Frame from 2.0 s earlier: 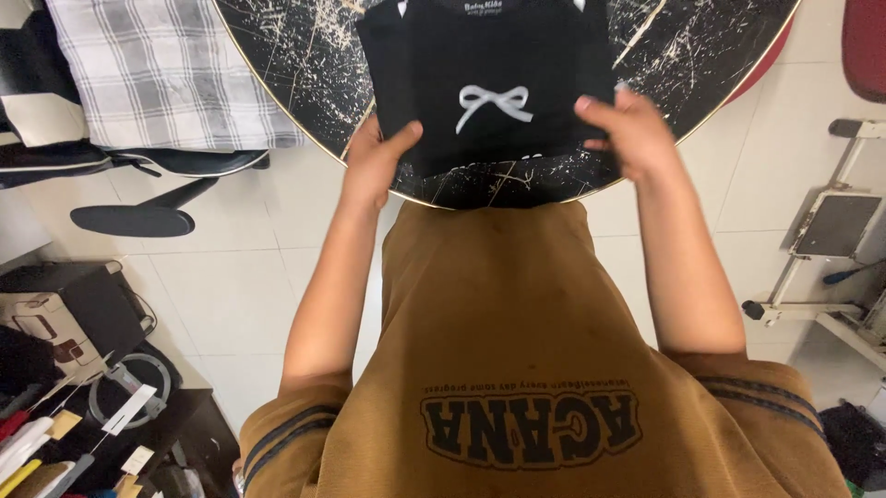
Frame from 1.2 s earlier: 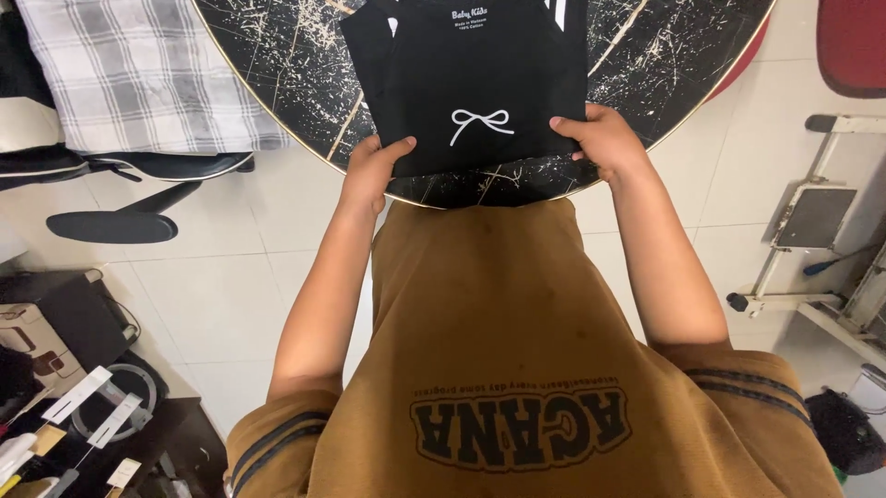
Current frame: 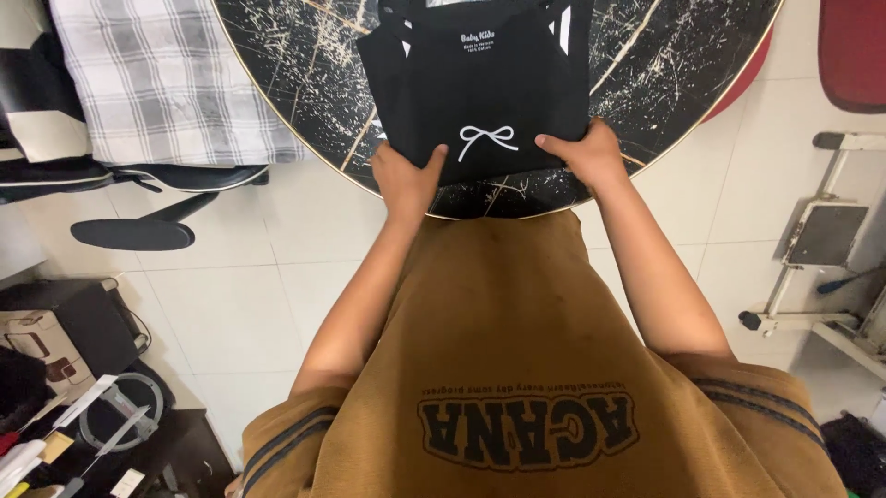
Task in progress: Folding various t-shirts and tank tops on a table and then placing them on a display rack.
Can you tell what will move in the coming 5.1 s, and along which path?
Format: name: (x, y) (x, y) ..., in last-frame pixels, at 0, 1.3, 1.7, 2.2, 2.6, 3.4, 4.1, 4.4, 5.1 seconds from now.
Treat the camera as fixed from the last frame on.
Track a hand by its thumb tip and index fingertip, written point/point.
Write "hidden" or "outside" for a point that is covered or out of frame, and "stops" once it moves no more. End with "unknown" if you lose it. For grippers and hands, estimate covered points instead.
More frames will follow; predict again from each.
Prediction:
black top with white bow: (482, 94) outside outside outside outside outside (467, 11) (570, 141) outside
stack of folded tank tops: hidden outside outside outside outside outside outside (617, 125) outside
left hand: (442, 149)/(393, 145) outside outside outside outside outside (401, 56)/(384, 85) (491, 186)/(471, 166) outside
right hand: (533, 140)/(571, 132) outside outside outside outside outside outside/(567, 28) (684, 170)/(641, 151) outside

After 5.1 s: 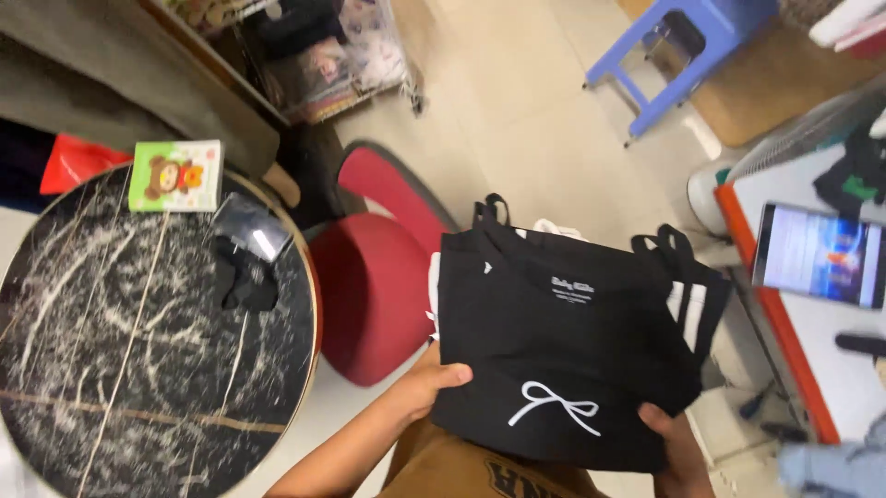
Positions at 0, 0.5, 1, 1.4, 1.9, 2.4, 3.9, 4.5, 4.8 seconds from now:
black top with white bow: (568, 346) (630, 101) outside outside outside outside outside outside outside
stack of folded tank tops: (561, 343) (628, 82) outside outside outside outside outside outside outside
left hand: (470, 373)/(491, 332) (562, 76)/(562, 93) outside outside outside outside outside outside outside
right hand: (639, 409)/(640, 375) (698, 169)/(688, 163) outside outside outside outside outside outside outside

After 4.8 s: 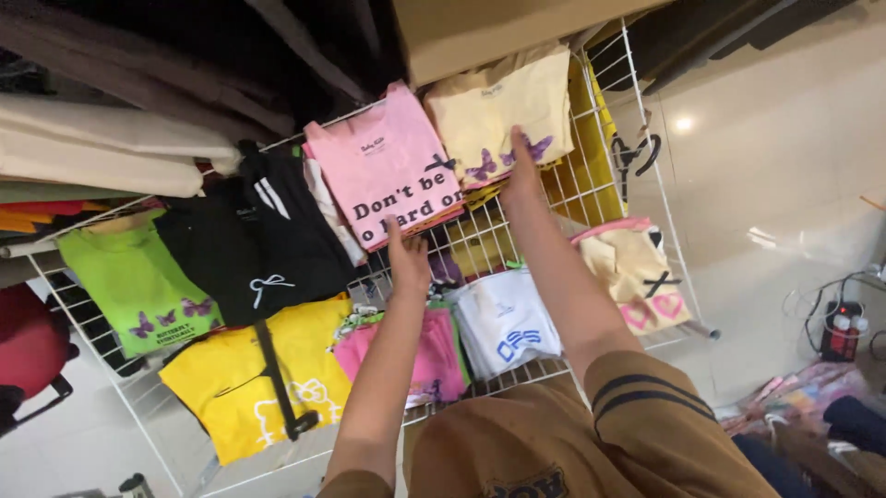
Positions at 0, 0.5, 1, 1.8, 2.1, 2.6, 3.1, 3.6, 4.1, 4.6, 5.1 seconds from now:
black top with white bow: (256, 242) (256, 242) (256, 242) (256, 242) (256, 242) (256, 242) (256, 242) (250, 239) (276, 226) (267, 236) (267, 236)
stack of folded tank tops: (330, 210) (330, 210) (330, 210) (330, 210) (330, 210) (330, 210) (330, 210) (255, 242) (287, 228) (255, 270) hidden
stack with cream butterfly T-shirt on top: (501, 118) (530, 120) (558, 123) (543, 128) (543, 128) (543, 128) (543, 128) (543, 128) (543, 128) (543, 128) hidden
stack with pink slogan top on top: (385, 166) (385, 164) (398, 169) (396, 167) (395, 165) (410, 156) (410, 171) stops
black clip hanger: (275, 373) (275, 373) (275, 373) (275, 373) (275, 373) (275, 373) (275, 373) (275, 373) (287, 351) (286, 336) (258, 484)
left hand: (391, 212)/(396, 224) (391, 198)/(396, 202) (411, 207)/(413, 204) (388, 212)/(393, 220) (385, 206)/(394, 213) (390, 200)/(391, 207) (266, 303)/(273, 317) (184, 286)/(236, 280) (249, 331)/(264, 320) (286, 383)/(268, 369) outside
right hand: (518, 120)/(514, 137) (543, 133)/(543, 139) (560, 132)/(550, 140) (445, 174)/(468, 178) (452, 180)/(466, 180) (463, 184)/(482, 190) (358, 268)/(387, 256) (326, 232)/(344, 230) (369, 246)/(383, 242) (370, 376)/(358, 353) outside

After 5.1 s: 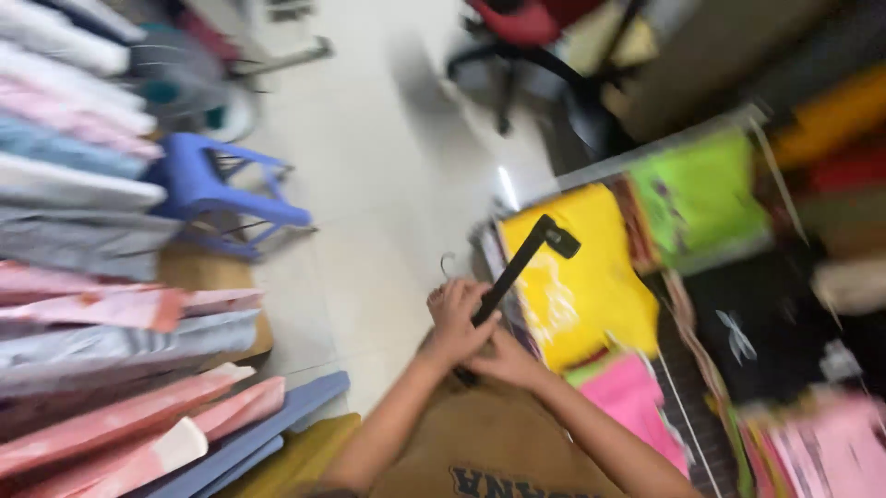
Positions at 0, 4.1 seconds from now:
black clip hanger: (507, 279) outside
right hand: (457, 364)/(458, 312) outside

